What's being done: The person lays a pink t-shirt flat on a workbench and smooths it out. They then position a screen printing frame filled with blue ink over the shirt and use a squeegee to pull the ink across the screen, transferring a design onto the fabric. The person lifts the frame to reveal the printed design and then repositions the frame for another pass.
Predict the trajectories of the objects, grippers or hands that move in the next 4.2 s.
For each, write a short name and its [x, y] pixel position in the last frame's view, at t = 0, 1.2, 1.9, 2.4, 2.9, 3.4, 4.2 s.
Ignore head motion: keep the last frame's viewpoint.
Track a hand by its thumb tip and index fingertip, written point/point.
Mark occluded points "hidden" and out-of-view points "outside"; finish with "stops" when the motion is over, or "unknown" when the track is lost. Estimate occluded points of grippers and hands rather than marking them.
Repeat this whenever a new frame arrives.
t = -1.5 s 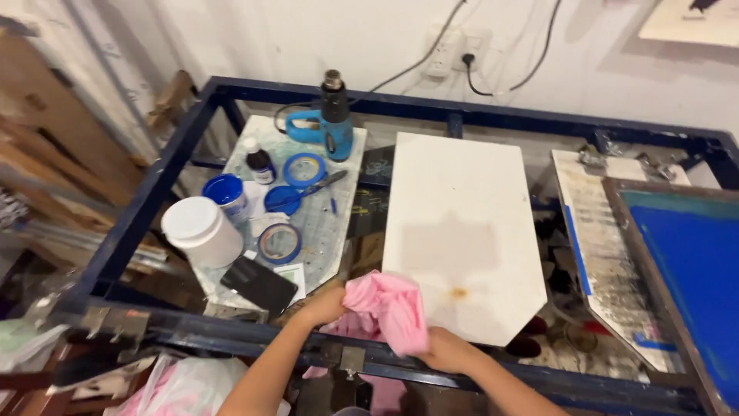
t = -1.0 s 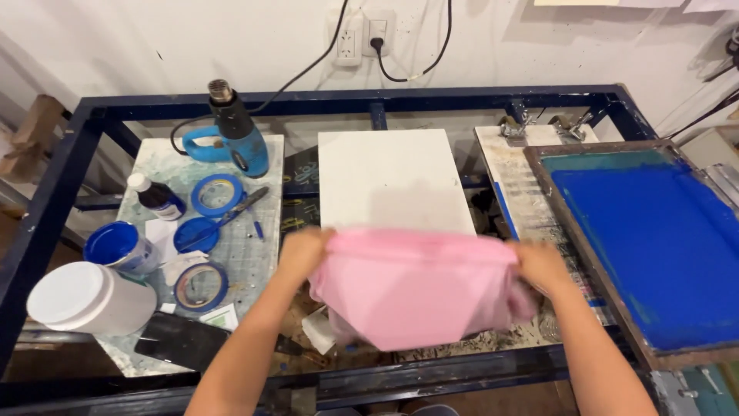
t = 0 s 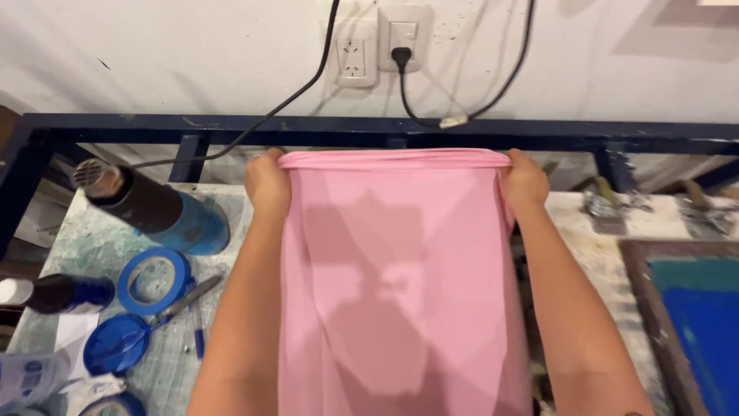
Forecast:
pink t-shirt: [398, 283] [410, 306] [411, 282] [405, 287] [384, 283] [385, 305] [387, 319]
left hand: [280, 164]/[286, 161] [289, 388]/[331, 389] [307, 376]/[298, 374] outside outside/[388, 406] outside outside
right hand: [508, 164]/[505, 160] [530, 373]/[521, 363] [574, 396]/[572, 405] outside outside/[424, 412] outside outside

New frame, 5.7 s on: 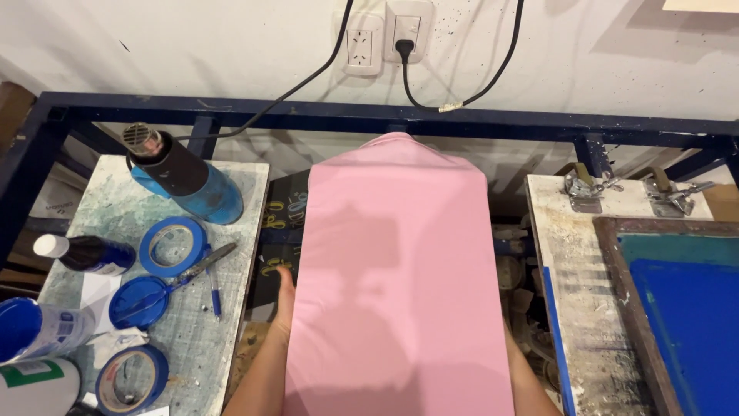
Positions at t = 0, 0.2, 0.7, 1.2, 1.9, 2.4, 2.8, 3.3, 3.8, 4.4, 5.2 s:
pink t-shirt: [396, 283] [398, 285] [405, 285] [401, 283] [404, 282] [402, 279] [404, 271] [398, 275] [413, 292] [410, 291] [406, 289]
left hand: [315, 267]/[312, 257] [312, 262]/[318, 260] [334, 278]/[334, 283] [301, 246]/[294, 255] [335, 260]/[342, 265] [323, 255]/[338, 271] [303, 277]/[298, 284] [304, 198]/[318, 211] [299, 177]/[298, 179] [410, 248]/[410, 205] outside/[415, 351]
right hand: [489, 288]/[488, 284] [494, 288]/[479, 288] [476, 278]/[468, 291] [520, 253]/[514, 256] [473, 270]/[465, 281] [504, 262]/[472, 276] [490, 280]/[493, 277] [495, 204]/[486, 216] [494, 183]/[493, 191] [397, 246]/[393, 214] [408, 408]/[392, 378]

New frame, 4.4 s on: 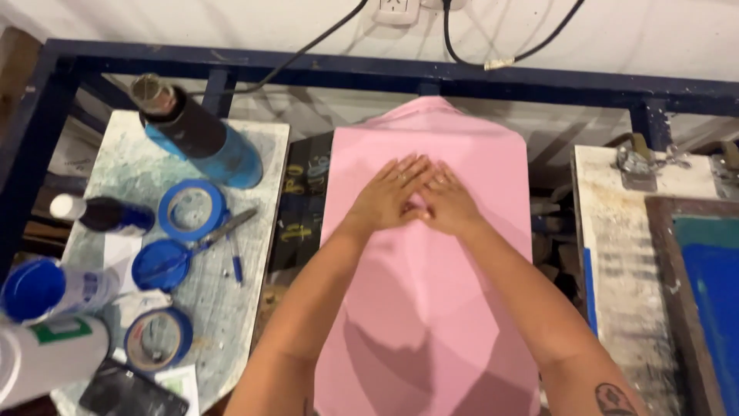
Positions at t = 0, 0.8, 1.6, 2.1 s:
pink t-shirt: [427, 260] [426, 285] [426, 257] [434, 265]
left hand: [431, 217]/[433, 170] [420, 386]/[430, 322] [412, 187]/[369, 165] [389, 257]/[352, 226]
right hand: [416, 212]/[413, 179] [420, 375]/[405, 346] [470, 175]/[523, 171] [481, 271]/[526, 255]

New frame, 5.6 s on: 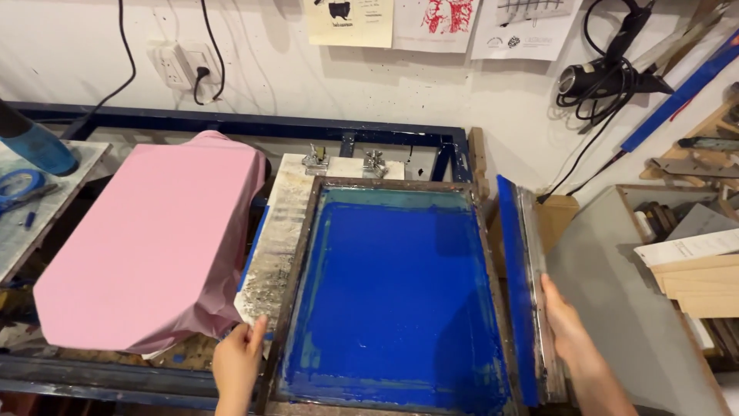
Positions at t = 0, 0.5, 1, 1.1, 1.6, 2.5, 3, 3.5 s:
screen printing frame with blue ink: [393, 295] [363, 277] [317, 161] [293, 165] [243, 203] [291, 238] [299, 239] [265, 228]
metal squeegee with blue blade: [531, 289] [536, 262] [514, 265] [487, 275] [435, 279] [445, 251] [440, 255] [415, 217]
left hand: [262, 319]/[249, 352] [264, 302]/[281, 313] [201, 212]/[215, 222] [186, 218]/[203, 226] [197, 255]/[206, 274] [226, 256]/[237, 276] [234, 260]/[243, 273] [307, 396]/[304, 343]
right hand: [542, 276]/[532, 297] [545, 276]/[516, 288] [554, 264]/[525, 267] [533, 248]/[503, 250] [470, 255]/[445, 265] [464, 256]/[439, 270] [458, 258]/[439, 274] [436, 224]/[411, 238]

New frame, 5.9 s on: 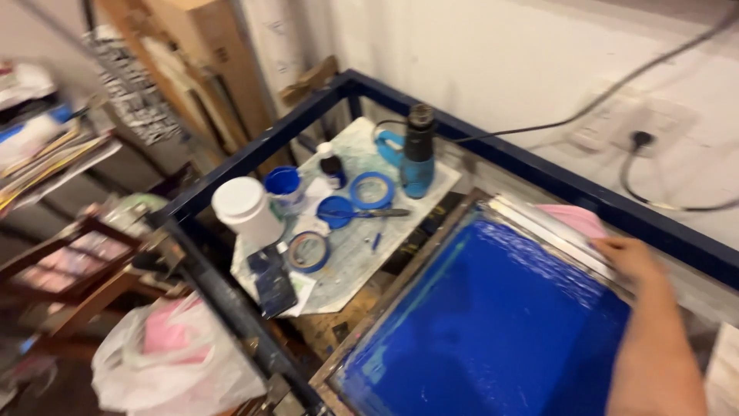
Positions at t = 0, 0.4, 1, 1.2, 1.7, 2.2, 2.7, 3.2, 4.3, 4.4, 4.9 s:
metal squeegee with blue blade: [552, 237] [556, 225] [664, 227] stops
white rag: [309, 225] [309, 225] [407, 212] [421, 213] [427, 202] [478, 291] [503, 326] [537, 317] [593, 375] [592, 373] [586, 386]
right hand: [588, 240]/[587, 240] [626, 249]/[605, 245] outside outside [694, 400]/[619, 358] [559, 313]/[478, 319] [614, 342]/[524, 317] [582, 336]/[563, 317] [552, 337]/[575, 326] [548, 334]/[570, 322] [549, 341]/[569, 309]

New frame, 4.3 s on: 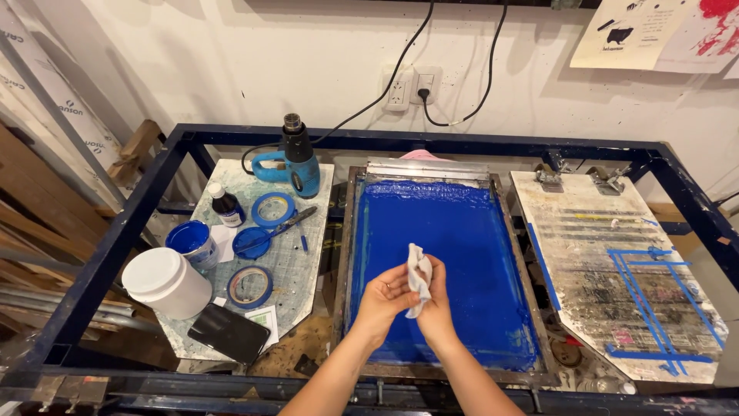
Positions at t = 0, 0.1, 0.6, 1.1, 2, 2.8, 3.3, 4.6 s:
metal squeegee with blue blade: [427, 170] [427, 170] [427, 170] [427, 170] [427, 170] [427, 170] [427, 170] [404, 201]
white rag: [418, 280] [415, 279] [410, 290] [408, 296] [417, 295] [413, 291] hidden hidden
left hand: [420, 294]/[415, 263] [419, 288]/[418, 268] [409, 285]/[413, 284] [407, 287]/[416, 282] [415, 291]/[422, 285] [398, 295]/[410, 287] [261, 304]/[262, 300] [357, 225]/[350, 213]
right hand: [411, 279]/[420, 262] [407, 279]/[416, 261] [406, 282]/[407, 252] [418, 291]/[406, 257] [432, 288]/[419, 302] [408, 300]/[401, 287] [446, 310]/[440, 282] [425, 227]/[433, 217]

